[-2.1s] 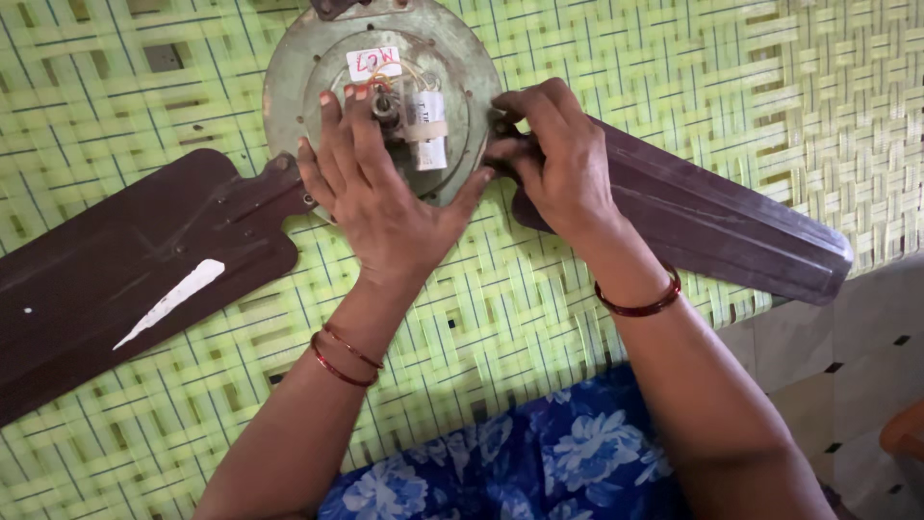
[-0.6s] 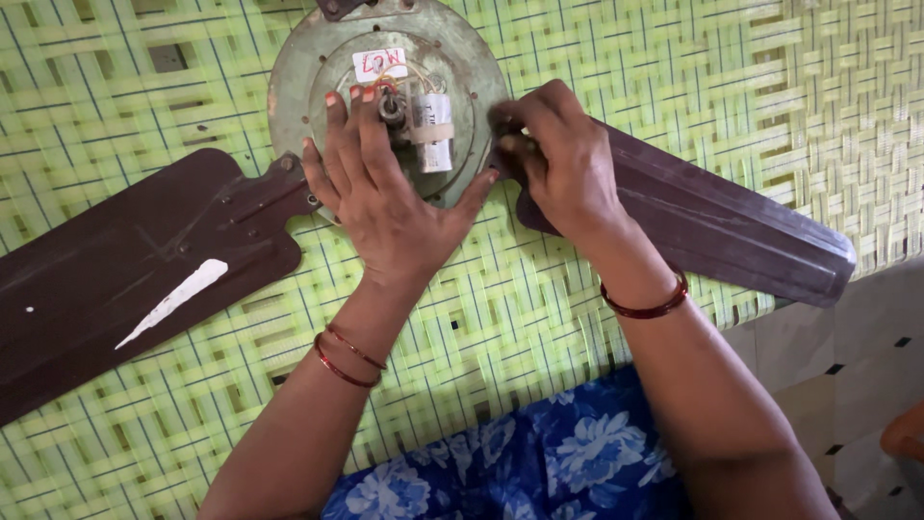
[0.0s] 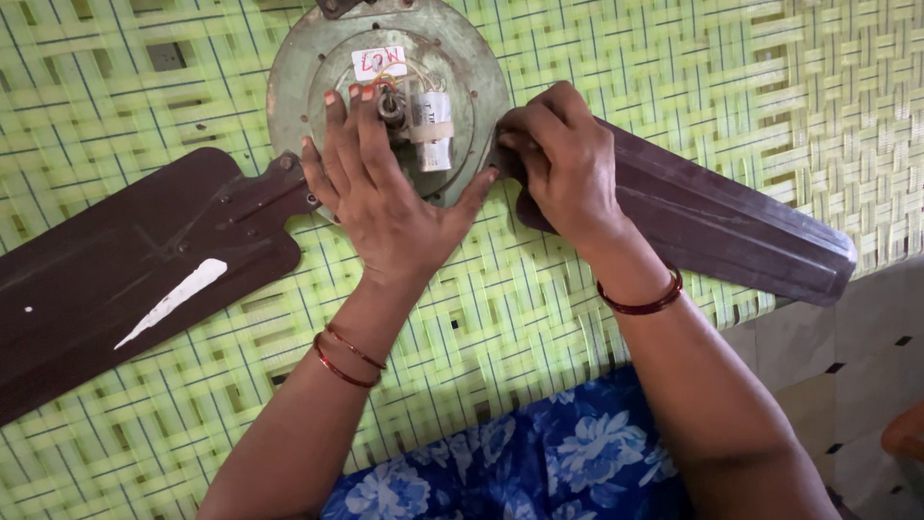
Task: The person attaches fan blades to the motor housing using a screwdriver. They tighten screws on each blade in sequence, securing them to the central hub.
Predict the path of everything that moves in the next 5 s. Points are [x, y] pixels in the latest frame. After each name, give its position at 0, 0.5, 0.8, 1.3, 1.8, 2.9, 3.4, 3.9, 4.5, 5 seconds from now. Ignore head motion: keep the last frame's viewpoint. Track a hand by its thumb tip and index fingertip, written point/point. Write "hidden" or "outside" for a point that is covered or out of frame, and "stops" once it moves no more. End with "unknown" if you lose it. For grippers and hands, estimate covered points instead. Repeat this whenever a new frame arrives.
green fan motor housing with attached blades: [390, 103] [389, 104] [392, 108] [383, 120] [383, 121] [382, 125] [383, 118] stops
dark brown fan blade: [690, 215] [691, 219] [695, 224] [673, 233] [670, 231] [675, 192] [668, 251] stops
dark-handled screwdriver: hidden hidden hidden [530, 146] [602, 133] [577, 82] [587, 112] stops
left hand: [489, 169]/[367, 100] [481, 156]/[359, 94] [481, 167]/[361, 92] [455, 179]/[356, 95] [460, 183]/[384, 115] [445, 175]/[397, 115] [498, 197]/[405, 114] [506, 188]/[423, 114] [501, 182]/[427, 109] [498, 177]/[423, 106]
right hand: [517, 130]/[512, 124] [527, 124]/[535, 119] [547, 121]/[549, 121] [513, 136]/[519, 131] [610, 108]/[604, 118] [568, 76]/[574, 65] [579, 108]/[587, 104] [580, 107]/[591, 105] [580, 102]/[591, 105] [574, 109]/[586, 110]

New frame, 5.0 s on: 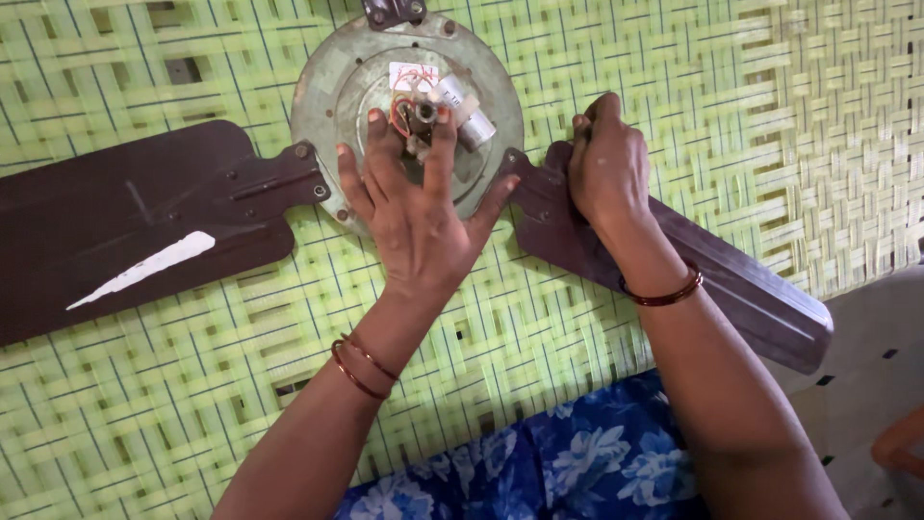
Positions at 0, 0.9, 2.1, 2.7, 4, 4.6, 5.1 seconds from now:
dark-handled screwdriver: [598, 125] [607, 132] [558, 174] hidden hidden hidden hidden
right hand: [581, 120]/[592, 120] [599, 114]/[605, 116] [527, 154]/[528, 147] [527, 157]/[532, 154] [535, 165]/[536, 160] [529, 154]/[533, 151] [532, 161]/[526, 155]

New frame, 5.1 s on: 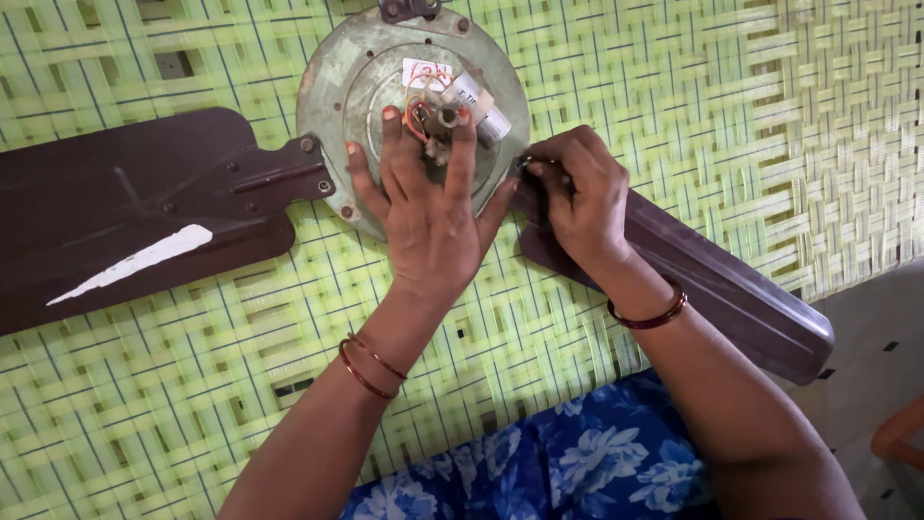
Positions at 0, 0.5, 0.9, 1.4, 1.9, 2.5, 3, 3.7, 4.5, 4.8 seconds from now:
right hand: [544, 160]/[537, 154] [539, 168]/[526, 151] [532, 169]/[522, 154] [540, 170]/[520, 151] [541, 168]/[529, 158] [538, 167]/[532, 157] [532, 168]/[526, 154] stops

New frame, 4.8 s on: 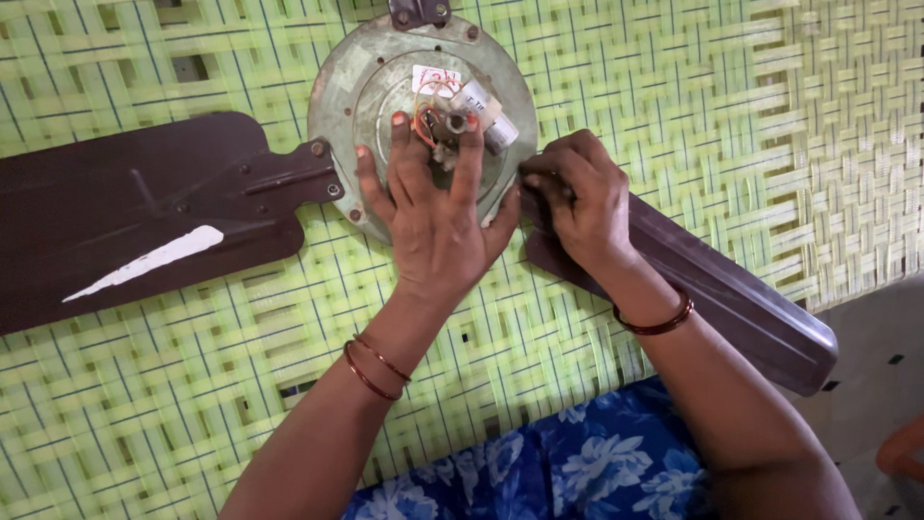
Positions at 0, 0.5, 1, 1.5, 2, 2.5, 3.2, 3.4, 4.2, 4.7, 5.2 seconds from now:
dark-handled screwdriver: hidden hidden hidden [604, 166] [606, 149] [595, 154] [586, 155] [584, 155] [587, 153] [589, 153] [572, 192]
right hand: [534, 170]/[530, 161] [535, 171]/[532, 160] [536, 168]/[534, 159] [580, 136]/[581, 159] [609, 141]/[598, 151] [599, 157]/[601, 147] [593, 155]/[591, 145] [590, 157]/[589, 147] [602, 156]/[595, 147] [606, 160]/[591, 150] [570, 180]/[581, 176]

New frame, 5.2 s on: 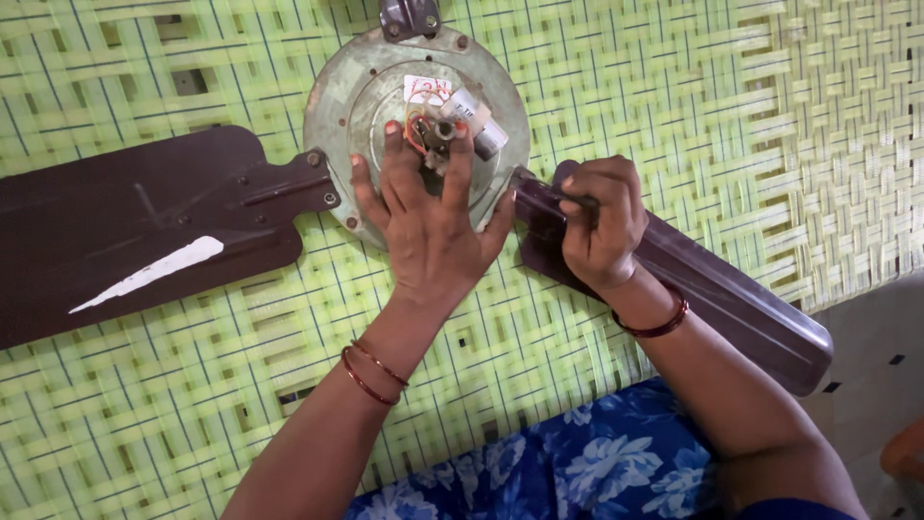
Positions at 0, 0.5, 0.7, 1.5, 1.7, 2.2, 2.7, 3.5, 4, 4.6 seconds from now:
dark-handled screwdriver: [566, 196] [568, 181] [568, 182] [569, 181] [566, 179] [573, 176] [570, 175] [577, 163] [574, 171] [575, 171]
right hand: [564, 185]/[575, 181] [570, 180]/[574, 168] [564, 177]/[576, 169] [562, 175]/[572, 168] [579, 186]/[564, 172] [588, 177]/[576, 168] [556, 170]/[582, 172] [599, 162]/[576, 154] [586, 176]/[577, 163] [586, 169]/[577, 160]

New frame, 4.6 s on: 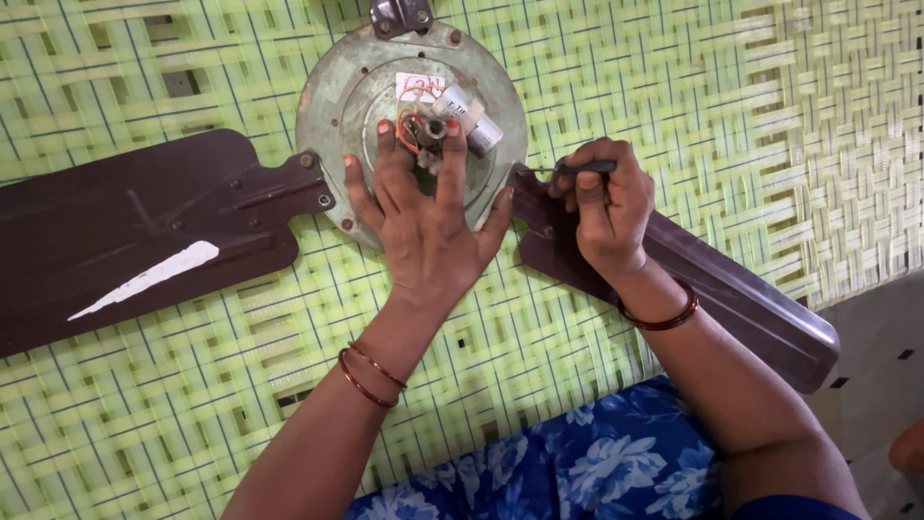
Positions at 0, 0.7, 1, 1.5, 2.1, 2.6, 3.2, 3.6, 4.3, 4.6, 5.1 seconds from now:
right hand: [583, 167]/[574, 158] [553, 180]/[578, 168] [564, 176]/[577, 164] [575, 174]/[576, 166] [563, 176]/[575, 166] [559, 164]/[576, 161] [581, 174]/[565, 164] [560, 167]/[573, 164] [569, 164]/[581, 166] [569, 167]/[577, 165] [569, 179]/[572, 170]

